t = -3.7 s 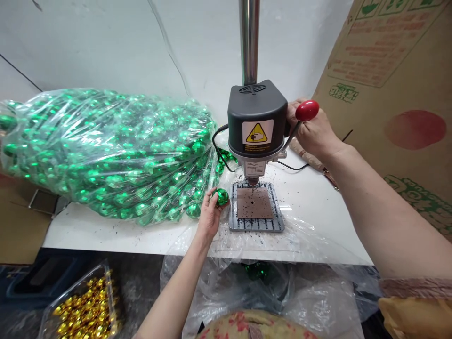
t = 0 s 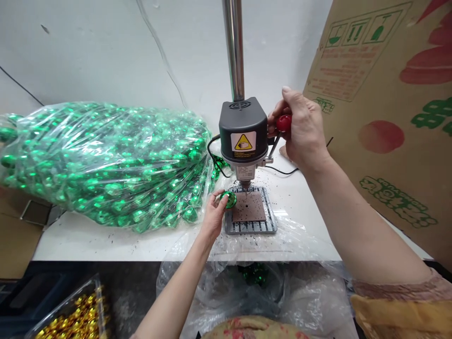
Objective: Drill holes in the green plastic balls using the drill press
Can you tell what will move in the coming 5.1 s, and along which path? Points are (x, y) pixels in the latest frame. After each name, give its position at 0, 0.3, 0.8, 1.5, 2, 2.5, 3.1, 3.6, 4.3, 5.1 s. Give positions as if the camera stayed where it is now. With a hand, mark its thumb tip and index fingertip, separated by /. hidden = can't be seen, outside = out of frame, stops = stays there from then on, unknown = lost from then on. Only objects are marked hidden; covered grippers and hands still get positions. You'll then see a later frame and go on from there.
drill press feed lever with red knob: hidden (277, 138) (276, 141) (274, 143) (271, 157) (270, 163) (271, 165) (273, 168) (274, 170) (270, 156)
shiny green plastic ball: (229, 200) (238, 196) (243, 197) (247, 202) (248, 202) (248, 202) (248, 203) (248, 202) (248, 202) (257, 278)
left hand: (228, 193)/(224, 191) (239, 194)/(234, 189) (246, 199)/(240, 191) (254, 206)/(246, 194) (254, 207)/(247, 194) (254, 207)/(246, 195) (254, 208)/(247, 196) (254, 208)/(246, 195) (254, 208)/(246, 195) (259, 300)/(270, 288)

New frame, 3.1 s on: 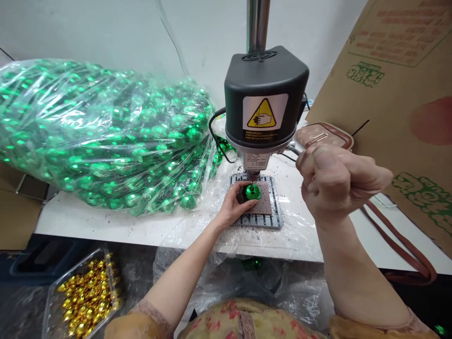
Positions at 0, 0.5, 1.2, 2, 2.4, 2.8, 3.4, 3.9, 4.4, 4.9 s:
drill press feed lever with red knob: (298, 153) (297, 157) (298, 160) (303, 140) (302, 142) (301, 138) (303, 140) (309, 142) (315, 139) (313, 139)
shiny green plastic ball: (252, 193) (252, 192) (252, 192) (255, 270) hidden hidden hidden hidden hidden hidden
shiny green plastic ball: hidden hidden hidden hidden hidden hidden (209, 154) (238, 185) (246, 188) (252, 192)
left hand: (259, 200)/(251, 185) (259, 200)/(250, 184) (259, 200)/(250, 184) (255, 292)/(268, 282) (219, 179)/(227, 175) (212, 162)/(213, 159) (216, 156)/(211, 148) (238, 183)/(234, 176) (250, 193)/(243, 180) (260, 198)/(251, 184)
right hand: (310, 151)/(322, 188) (305, 168)/(328, 196) (300, 168)/(320, 197) (339, 73)/(322, 140) (336, 78)/(323, 141) (337, 76)/(324, 142) (336, 78)/(323, 139) (348, 61)/(325, 139) (368, 56)/(326, 135) (362, 56)/(327, 135)

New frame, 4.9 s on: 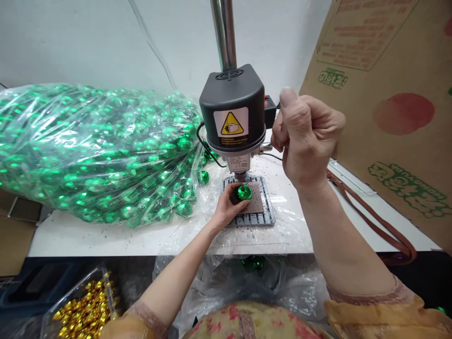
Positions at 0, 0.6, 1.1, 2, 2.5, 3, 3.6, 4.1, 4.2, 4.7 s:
drill press feed lever with red knob: (274, 142) (273, 156) (272, 156) (272, 159) (271, 146) (269, 147) (272, 146) (274, 146) (274, 146) (273, 140)
shiny green plastic ball: (244, 193) (245, 193) (245, 194) (245, 194) (259, 264) hidden hidden hidden hidden hidden
shiny green plastic ball: (203, 177) (203, 177) (203, 177) (203, 177) (203, 177) (214, 182) (228, 189) (240, 191) stops
left hand: (251, 199)/(242, 186) (252, 200)/(243, 186) (252, 201)/(243, 186) (252, 200)/(243, 186) (263, 277)/(265, 260) (209, 178)/(213, 176) (228, 189)/(225, 179) (244, 196)/(238, 185) stops
right hand: (287, 82)/(288, 137) (285, 141)/(290, 179) (280, 155)/(294, 184) (280, 161)/(296, 188) (285, 98)/(290, 145) (287, 99)/(289, 146) (287, 99)/(291, 145) (286, 92)/(297, 145) (287, 90)/(297, 144) (279, 78)/(284, 117)

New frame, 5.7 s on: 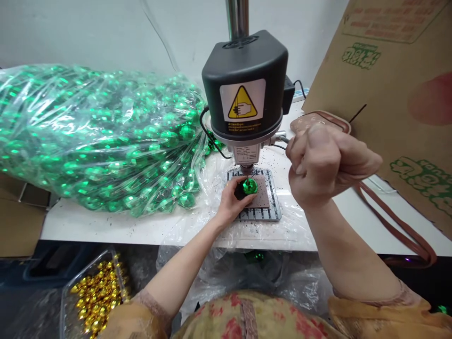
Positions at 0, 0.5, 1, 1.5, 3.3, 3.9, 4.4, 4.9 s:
drill press feed lever with red knob: (289, 143) (287, 148) (288, 151) (289, 155) (290, 128) (295, 132) (299, 131) (293, 137)
shiny green plastic ball: hidden hidden hidden hidden (208, 153) (240, 184) (248, 187) (249, 188)
left hand: (254, 193)/(248, 179) (254, 194)/(247, 179) (254, 193)/(247, 179) (254, 193)/(247, 179) (216, 151)/(206, 146) (243, 188)/(236, 176) (254, 195)/(246, 178) (256, 195)/(247, 179)
right hand: (311, 129)/(308, 176) (299, 151)/(320, 184) (290, 166)/(314, 190) (285, 170)/(310, 193) (315, 62)/(314, 128) (319, 47)/(316, 128) (327, 51)/(320, 131) (313, 99)/(313, 155)

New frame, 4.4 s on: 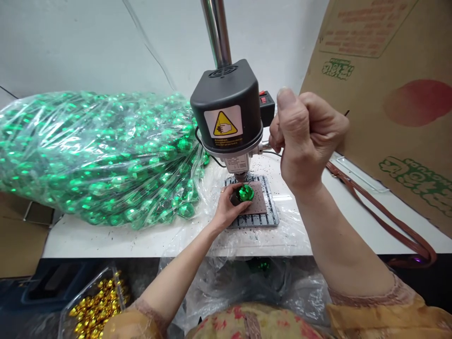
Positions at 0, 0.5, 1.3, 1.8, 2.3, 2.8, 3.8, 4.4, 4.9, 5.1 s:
drill press feed lever with red knob: (272, 144) (271, 148) (270, 156) (271, 158) (268, 149) (269, 144) (266, 142) (268, 145) stops
shiny green plastic ball: (246, 194) (246, 194) (247, 194) (246, 195) (246, 194) (266, 280) hidden hidden hidden hidden
shiny green plastic ball: hidden hidden hidden hidden hidden hidden (209, 156) (233, 190) (242, 191) (245, 193)
left hand: (251, 201)/(243, 185) (253, 201)/(244, 186) (252, 201)/(244, 186) (253, 202)/(244, 186) (253, 201)/(244, 186) (263, 296)/(280, 291) (219, 155)/(214, 152) (234, 192)/(231, 180) (246, 196)/(240, 180) (251, 201)/(243, 185)
right hand: (276, 89)/(292, 143) (279, 119)/(291, 162) (279, 162)/(301, 188) (275, 171)/(303, 193) (283, 130)/(297, 170) (279, 85)/(288, 133) (278, 88)/(288, 142) (280, 87)/(289, 139) (278, 83)/(288, 142) (280, 82)/(291, 141)

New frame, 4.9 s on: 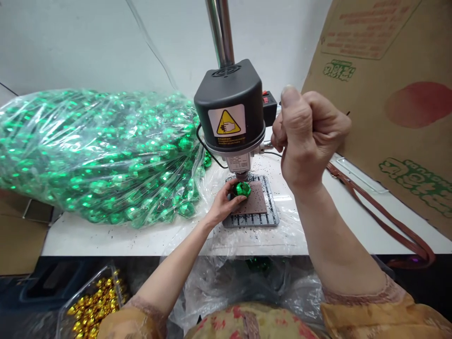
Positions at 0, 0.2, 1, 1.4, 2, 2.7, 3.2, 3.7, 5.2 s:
drill press feed lever with red knob: (274, 143) (274, 143) (272, 154) (273, 156) (274, 159) (270, 148) (268, 146) (270, 145) (273, 150)
shiny green plastic ball: (243, 190) (245, 193) (247, 194) (248, 194) (247, 194) (266, 273) hidden hidden hidden
shiny green plastic ball: (206, 161) (206, 161) (206, 161) (206, 161) (206, 161) (206, 161) hidden hidden (244, 194)
left hand: (246, 195)/(241, 180) (251, 200)/(244, 184) (253, 201)/(245, 185) (253, 202)/(245, 186) (253, 202)/(245, 185) (264, 284)/(274, 275) (212, 177)/(219, 176) unknown
right hand: (282, 82)/(291, 141) (285, 81)/(293, 140) (284, 149)/(295, 182) (280, 163)/(298, 188) (275, 177)/(296, 197) (280, 101)/(296, 148) (283, 109)/(292, 154) (283, 115)/(294, 155) (286, 122)/(292, 159)

